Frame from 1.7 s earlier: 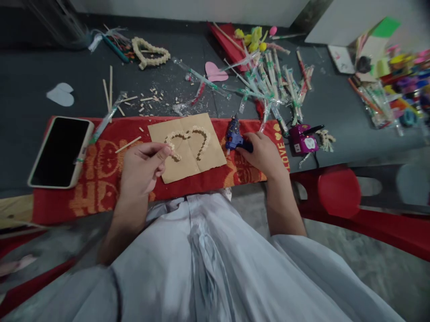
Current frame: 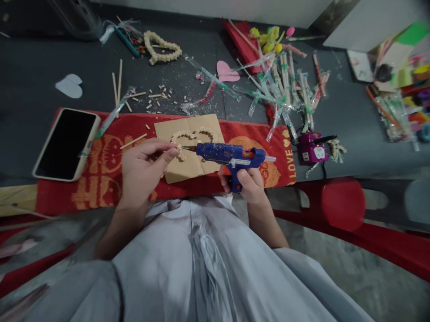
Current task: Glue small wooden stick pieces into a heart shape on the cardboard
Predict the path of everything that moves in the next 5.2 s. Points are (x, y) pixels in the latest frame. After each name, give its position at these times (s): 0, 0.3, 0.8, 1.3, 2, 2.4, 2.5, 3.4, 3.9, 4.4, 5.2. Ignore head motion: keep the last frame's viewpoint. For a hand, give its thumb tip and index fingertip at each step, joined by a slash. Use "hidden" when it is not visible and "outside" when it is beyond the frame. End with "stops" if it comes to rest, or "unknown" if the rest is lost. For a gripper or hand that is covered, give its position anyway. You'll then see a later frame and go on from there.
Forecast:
blue hot glue gun: (232, 157) (232, 156) (231, 156) (229, 157) (232, 156) (230, 158) (231, 157) (238, 146) stops
small cluster of glued wooden stick pieces: (179, 148) (179, 149) (177, 149) (176, 150) (177, 150) (178, 149) (177, 148) (172, 148) (164, 150) (159, 149) (160, 138)
left hand: (177, 149)/(172, 149) (182, 148)/(173, 151) (181, 150)/(173, 151) (181, 151)/(175, 148) (180, 151)/(176, 148) (177, 149)/(178, 149) (177, 149)/(176, 148) (171, 149)/(168, 148) (162, 152)/(162, 151) (157, 150)/(158, 149) (155, 139)/(161, 137)
right hand: (238, 170)/(220, 179) (239, 170)/(223, 179) (237, 170)/(222, 180) (235, 171)/(219, 181) (237, 171)/(223, 182) (237, 172)/(220, 181) (238, 172)/(222, 180) (224, 111)/(225, 115) (187, 95)/(184, 99) (184, 96)/(184, 101) (152, 110)/(162, 107)

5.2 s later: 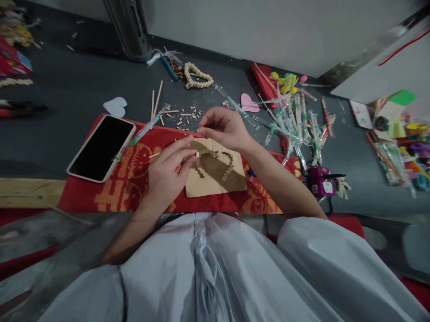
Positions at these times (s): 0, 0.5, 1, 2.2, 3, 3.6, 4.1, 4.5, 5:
small cluster of glued wooden stick pieces: (197, 155) (180, 151) (175, 155) (176, 156) (181, 159) (184, 161) stops
tiny wooden stick piece: (198, 131) (181, 147) (177, 153) (180, 155) (183, 158) (185, 159) (187, 161) (187, 163) (190, 159)
left hand: (193, 156)/(196, 154) (178, 153)/(178, 149) (174, 158)/(171, 154) (176, 158)/(173, 154) (181, 162)/(178, 159) (184, 163)/(182, 160) (187, 165)/(183, 163) (190, 165)/(184, 163) (192, 164)/(184, 162)
right hand: (196, 131)/(200, 127) (179, 147)/(180, 146) (182, 150)/(176, 151) (180, 160)/(183, 153) (184, 162)/(179, 156) (185, 162)/(184, 158) (185, 164)/(186, 161) (186, 165)/(186, 163) (190, 165)/(186, 158)

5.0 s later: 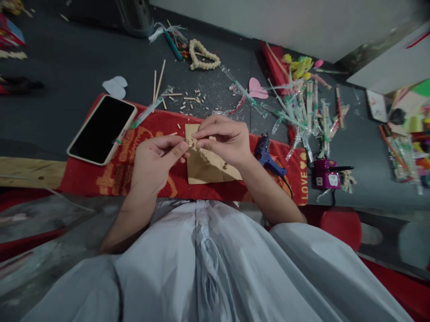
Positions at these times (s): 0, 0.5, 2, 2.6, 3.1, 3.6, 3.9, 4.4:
small cluster of glued wooden stick pieces: (190, 143) (190, 145) (180, 149) (189, 154) (191, 155) (195, 158) (192, 160) (194, 157)
tiny wooden stick piece: (193, 141) (192, 144) (182, 148) (190, 153) (192, 155) hidden hidden hidden
left hand: (196, 145)/(187, 145) (197, 144)/(189, 147) (181, 151)/(178, 150) (188, 158)/(187, 151) (190, 161)/(189, 154) unknown
right hand: (194, 147)/(189, 140) (192, 146)/(188, 143) (182, 155)/(177, 145) (191, 159)/(185, 152) (191, 161)/(185, 153) (202, 159)/(194, 160) (201, 158)/(191, 160) (198, 162)/(192, 147)

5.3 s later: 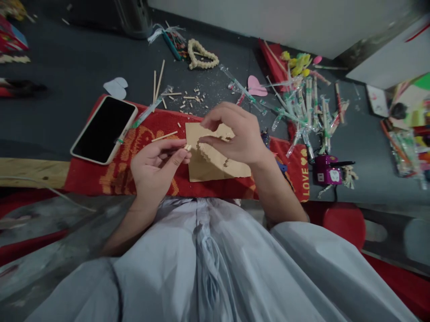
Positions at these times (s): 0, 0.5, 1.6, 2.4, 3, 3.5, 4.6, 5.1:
blue hot glue gun: (270, 150) (270, 150) (270, 150) (266, 150) (264, 150) (312, 139) (285, 159) (286, 159)
small cluster of glued wooden stick pieces: (188, 148) (165, 140) (171, 144) (189, 144) (225, 144) (233, 139) (232, 146) (232, 147)
left hand: (187, 149)/(182, 142) (166, 137)/(163, 134) (170, 146)/(169, 136) (194, 144)/(187, 147) (232, 147)/(217, 147) (243, 143)/(224, 144) (242, 144)/(227, 144) (242, 147)/(228, 145)
right hand: (200, 136)/(200, 130) (187, 119)/(188, 120) (174, 148)/(169, 140) (233, 144)/(229, 137) (265, 161)/(269, 152) (304, 148)/(292, 156) (284, 168)/(260, 185) (284, 168)/(259, 182)

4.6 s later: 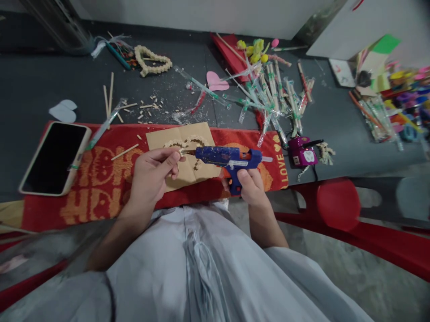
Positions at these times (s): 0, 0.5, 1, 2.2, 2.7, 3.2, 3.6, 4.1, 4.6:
blue hot glue gun: (230, 160) (230, 161) (231, 159) (216, 147) stops
small cluster of glued wooden stick pieces: (181, 155) (180, 156) (179, 154) (148, 156) (136, 158) (137, 144) (140, 152) stops
tiny wooden stick piece: hidden hidden hidden hidden hidden (153, 117) (147, 146) (146, 151) (144, 152)
left hand: (187, 153)/(179, 153) (187, 155)/(178, 155) (184, 151)/(177, 154) (149, 157)/(149, 159) (135, 157)/(138, 159) (140, 146)/(139, 145) (147, 152)/(144, 152) (148, 149)/(146, 155) (142, 151)/(143, 158)
right hand: (237, 168)/(225, 187) (235, 168)/(223, 184) (237, 167)/(224, 184) (200, 97)/(201, 97) (192, 94)/(193, 96) (150, 119)/(155, 119) (145, 148)/(149, 145) (146, 150)/(148, 151) (144, 153)/(147, 153)

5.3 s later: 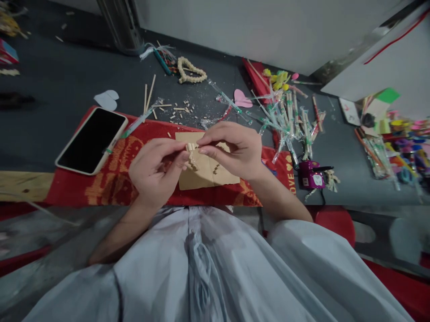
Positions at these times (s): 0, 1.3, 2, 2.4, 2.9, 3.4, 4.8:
small cluster of glued wooden stick pieces: (191, 147) (192, 146) (186, 148) (184, 148) (176, 141) (175, 139) (152, 146)
left hand: (188, 153)/(187, 146) (195, 147)/(184, 148) (187, 144)/(182, 149) (186, 142)/(180, 145) (183, 144)/(177, 143) (183, 143)/(172, 141) (156, 143)/(150, 150)
right hand: (198, 152)/(196, 149) (201, 151)/(190, 144) (197, 151)/(184, 147) (201, 144)/(191, 134) (178, 162)/(188, 140) (175, 146)/(187, 136) (151, 140)/(154, 140)

